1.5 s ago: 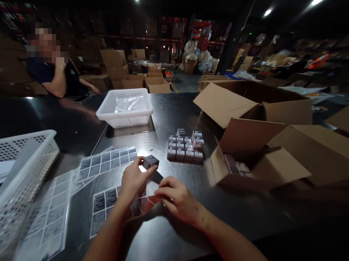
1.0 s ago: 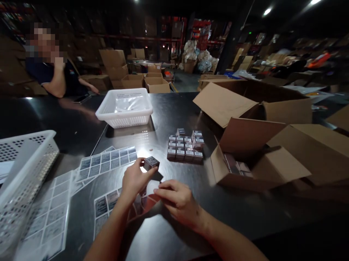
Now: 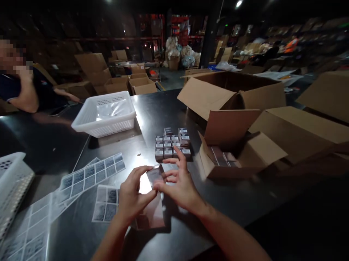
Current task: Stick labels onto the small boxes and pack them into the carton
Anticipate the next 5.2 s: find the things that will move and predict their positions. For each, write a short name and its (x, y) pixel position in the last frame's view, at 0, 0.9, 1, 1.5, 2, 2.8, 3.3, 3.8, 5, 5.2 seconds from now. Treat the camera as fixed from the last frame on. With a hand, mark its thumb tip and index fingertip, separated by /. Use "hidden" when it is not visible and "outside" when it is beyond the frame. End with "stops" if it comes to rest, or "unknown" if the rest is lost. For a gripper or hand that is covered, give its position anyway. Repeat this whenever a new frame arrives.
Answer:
small dark box: (155, 176) (160, 180) (160, 180) (161, 180) (160, 181) (236, 144) (229, 151) hidden hidden hidden
sheet of labels: (123, 207) (123, 207) (123, 207) (123, 207) (123, 207) (123, 207) (123, 207) (123, 207) (135, 205) (131, 209)
dark label sticker: (156, 176) (160, 182) (160, 182) (161, 182) (160, 183) hidden hidden hidden hidden hidden
dark label sticker: hidden hidden hidden hidden hidden hidden hidden hidden (147, 190) (170, 150)
left hand: (153, 184)/(151, 169) (155, 186)/(155, 170) (155, 186)/(155, 170) (154, 187)/(156, 171) (154, 188)/(153, 170) (157, 192)/(159, 173) (151, 180)/(151, 167) (143, 172)/(144, 162) (135, 170)/(136, 168) (135, 169)/(133, 169)
right hand: (154, 188)/(171, 149) (163, 176)/(172, 159) (163, 176)/(172, 160) (163, 176)/(173, 161) (163, 173)/(176, 158) (234, 154)/(229, 143) (231, 156)/(225, 150) (226, 146)/(228, 146) (150, 188)/(147, 184) (156, 174)/(153, 172)

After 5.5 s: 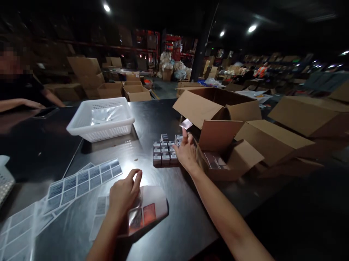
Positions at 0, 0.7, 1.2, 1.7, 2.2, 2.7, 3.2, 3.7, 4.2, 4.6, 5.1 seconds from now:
small dark box: (174, 152) (150, 174) (160, 184) (161, 186) (160, 187) (138, 169) (136, 167) (138, 168) (158, 183) stops
sheet of labels: (134, 212) (134, 212) (134, 212) (134, 212) (134, 212) (144, 205) (138, 207) (145, 204) (167, 224) stops
dark label sticker: (186, 124) (172, 162) (164, 182) (165, 184) (162, 187) hidden hidden hidden hidden hidden hidden
dark label sticker: hidden hidden hidden hidden hidden hidden hidden (154, 218) (168, 184) (166, 183) (165, 182)
left hand: (136, 173)/(138, 172) (150, 183)/(145, 167) (152, 192)/(157, 175) (152, 194)/(159, 176) (153, 193)/(159, 176) (143, 176)/(132, 164) (139, 175)/(128, 163) (141, 174)/(133, 164) (158, 191)/(152, 176) stops
right hand: (176, 145)/(181, 130) (168, 179)/(175, 169) (167, 181)/(172, 170) (166, 181)/(172, 170) (166, 180)/(174, 163) (153, 214)/(150, 191) (154, 196)/(151, 193) (165, 211)/(160, 213) (172, 178)/(174, 165) (170, 177)/(177, 165) (169, 179)/(177, 165)

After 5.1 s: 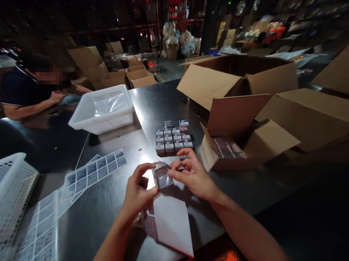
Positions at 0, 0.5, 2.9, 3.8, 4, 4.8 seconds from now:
sheet of labels: (167, 222) (167, 222) (167, 222) (139, 194) (136, 204) (158, 217)
left hand: (158, 185)/(154, 168) (160, 184)/(154, 168) (136, 169)/(138, 159) (130, 163)/(132, 160) (128, 162)/(129, 160) (146, 167)/(139, 153)
right hand: (167, 174)/(178, 157) (167, 172)/(178, 157) (236, 146)/(231, 143) (149, 179)/(149, 179) (149, 185)/(148, 188) unknown

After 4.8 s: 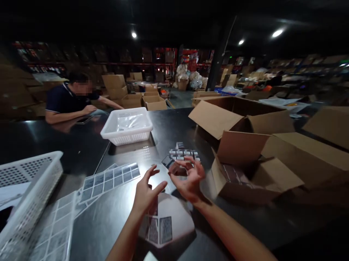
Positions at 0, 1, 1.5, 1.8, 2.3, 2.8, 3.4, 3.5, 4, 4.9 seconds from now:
small dark box: hidden (173, 187) (172, 187) (172, 186) (153, 170) (150, 169) (173, 186) (173, 188) (173, 192) (172, 192)
sheet of labels: (166, 219) (166, 219) (166, 219) (166, 219) (160, 208) (157, 207) (193, 234) stops
dark label sticker: hidden hidden hidden hidden hidden hidden (182, 183) (181, 186) (182, 190) (174, 193)
left hand: (165, 180)/(157, 167) (168, 192)/(170, 179) (169, 193)/(170, 178) (169, 192)/(168, 178) (155, 177)/(146, 167) (153, 173)/(143, 168) (172, 196)/(165, 180) (173, 198)/(166, 181) (170, 202)/(166, 184) (173, 201)/(167, 183)

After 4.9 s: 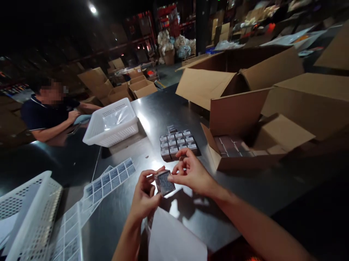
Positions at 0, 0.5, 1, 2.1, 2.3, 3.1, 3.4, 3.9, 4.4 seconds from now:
small dark box: (165, 183) (209, 160) (260, 146) hidden hidden hidden hidden hidden hidden
small dark box: (171, 129) (171, 129) (171, 129) (171, 129) (171, 129) (156, 128) (150, 164) (166, 174) (170, 179)
sheet of labels: (172, 239) (172, 239) (172, 239) (156, 197) (156, 200) (170, 210) stops
dark label sticker: hidden hidden hidden hidden hidden (155, 110) (156, 164) (169, 177) (168, 181)
left hand: (165, 193)/(156, 175) (161, 190)/(153, 168) unknown
right hand: (168, 180)/(177, 158) (213, 172)/(201, 147) (269, 148)/(254, 147) (160, 183)/(154, 176) (160, 190)/(158, 191) (149, 132)/(157, 113) (149, 177)/(161, 169) (171, 169)/(179, 166) (169, 178)/(177, 160)

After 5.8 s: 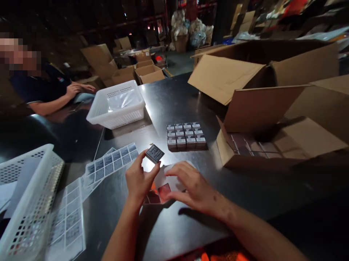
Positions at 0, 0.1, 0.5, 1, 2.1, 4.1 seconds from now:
small dark box: (154, 153) (153, 151) (152, 153) (150, 153) (175, 170) hidden
sheet of labels: (166, 186) (164, 185) (163, 182) (162, 185) (191, 208) (191, 208)
dark label sticker: hidden hidden hidden (160, 210) (179, 172) hidden
left hand: (155, 161)/(147, 151) (155, 160)/(146, 151) (155, 160)/(145, 152) (151, 156)/(142, 150) (170, 180)/(168, 163) (172, 172)/(169, 161)
right hand: (167, 195)/(166, 178) (165, 198)/(161, 181) (166, 187)/(161, 175) (167, 204)/(168, 206) (182, 169)/(189, 151) (256, 133)/(256, 124)

